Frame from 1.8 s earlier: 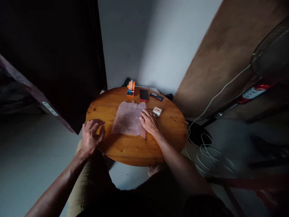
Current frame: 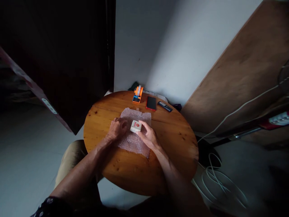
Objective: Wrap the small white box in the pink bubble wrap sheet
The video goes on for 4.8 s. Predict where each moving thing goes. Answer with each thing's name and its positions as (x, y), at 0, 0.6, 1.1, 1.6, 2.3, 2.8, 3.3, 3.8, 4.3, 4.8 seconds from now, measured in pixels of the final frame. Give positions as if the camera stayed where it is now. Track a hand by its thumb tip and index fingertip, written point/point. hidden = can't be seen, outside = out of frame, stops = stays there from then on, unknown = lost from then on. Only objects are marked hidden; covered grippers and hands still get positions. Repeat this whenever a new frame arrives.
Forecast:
small white box: (136, 127) (135, 128) (135, 128) (134, 128) (135, 130) (135, 130) (137, 133) (137, 133) (134, 132) hidden
pink bubble wrap sheet: (134, 132) (134, 132) (133, 129) (133, 123) (133, 123) (131, 123) (135, 127) (137, 127) (135, 125) (133, 126)
left hand: (124, 126)/(127, 124) (127, 130)/(133, 121) (129, 131)/(135, 122) (133, 124)/(133, 121) (134, 128)/(130, 122) (135, 127)/(130, 128) (138, 131)/(132, 129) (139, 130)/(134, 127) (136, 130)/(133, 125) (120, 126)/(118, 122)
right hand: (137, 132)/(137, 122) (138, 134)/(135, 122) (135, 150)/(133, 139) (141, 134)/(139, 137) (143, 126)/(141, 127) (142, 127)/(140, 126) (144, 129)/(143, 131) (146, 130)/(144, 127) (137, 133)/(136, 134) (133, 135)/(133, 133)

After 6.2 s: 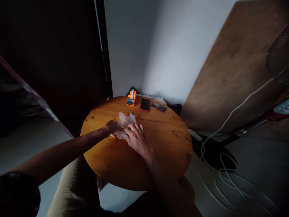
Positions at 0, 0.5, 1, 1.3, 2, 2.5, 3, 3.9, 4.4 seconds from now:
pink bubble wrap sheet: (126, 125) (128, 124) (129, 125) (131, 126) (133, 126) (131, 125) stops
left hand: (123, 129)/(121, 129) (124, 127)/(124, 129) (126, 131)/(127, 132) (127, 131)/(129, 130) (126, 133)/(131, 129) (128, 134)/(133, 129) (127, 132)/(131, 123) (129, 134)/(129, 124) (128, 135)/(130, 124)
right hand: (124, 134)/(124, 132) (125, 135)/(125, 130) (132, 132)/(129, 125) (137, 129)/(134, 126) (138, 130)/(144, 120) (131, 126)/(135, 121) (131, 130)/(132, 121) (131, 129)/(132, 118) (134, 126)/(136, 117)

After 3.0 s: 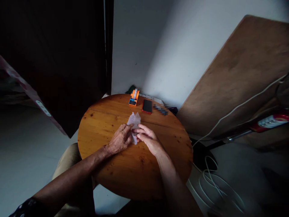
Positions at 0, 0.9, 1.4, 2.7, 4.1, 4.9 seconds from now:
left hand: (131, 136)/(135, 126) (133, 137)/(134, 127) (131, 139)/(134, 127) (132, 139)/(135, 123) (132, 140)/(136, 123) (133, 139)/(138, 132)
right hand: (137, 134)/(136, 124) (138, 133)/(137, 121) (139, 130)/(141, 120) (139, 125)/(136, 120) (139, 128)/(136, 124) (140, 121)/(142, 118)

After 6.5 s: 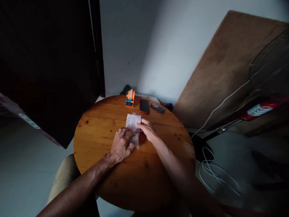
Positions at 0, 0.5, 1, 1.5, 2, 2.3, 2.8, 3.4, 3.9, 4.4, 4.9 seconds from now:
small white box: hidden hidden hidden hidden (132, 143) (130, 143) (129, 143) (129, 141) (129, 141) (129, 140) (128, 139)
pink bubble wrap sheet: (133, 129) (132, 134) (132, 142) (131, 144) (132, 141) (130, 140) (129, 139) stops
left hand: (133, 142)/(136, 134) (132, 141)/(129, 133) (130, 143)/(131, 134) (127, 147)/(132, 138) (130, 143)/(130, 133) (129, 139)/(127, 129) (131, 137)/(128, 128) (132, 139)/(125, 123) (133, 139)/(125, 123) (131, 136)/(124, 123) (130, 134)/(124, 123)
right hand: (135, 125)/(134, 124) (137, 133)/(136, 133) (139, 143)/(133, 142) (138, 145)/(131, 142) (136, 141)/(134, 140) (131, 138)/(133, 139) (131, 142)/(129, 135) (135, 133)/(134, 128) (129, 127)/(130, 131) (131, 126)/(131, 131) (129, 130)/(128, 134)

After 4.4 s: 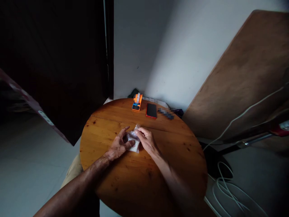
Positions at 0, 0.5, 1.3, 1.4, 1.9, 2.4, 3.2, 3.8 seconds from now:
left hand: (135, 140)/(130, 126) (134, 138)/(130, 127) (131, 138)/(128, 126) stops
right hand: (135, 130)/(136, 135) (134, 134)/(132, 138) (136, 135)/(132, 136) (136, 136)/(132, 137) (136, 141)/(131, 142) (138, 144)/(137, 128) (136, 144)/(133, 131) (137, 142)/(133, 133)

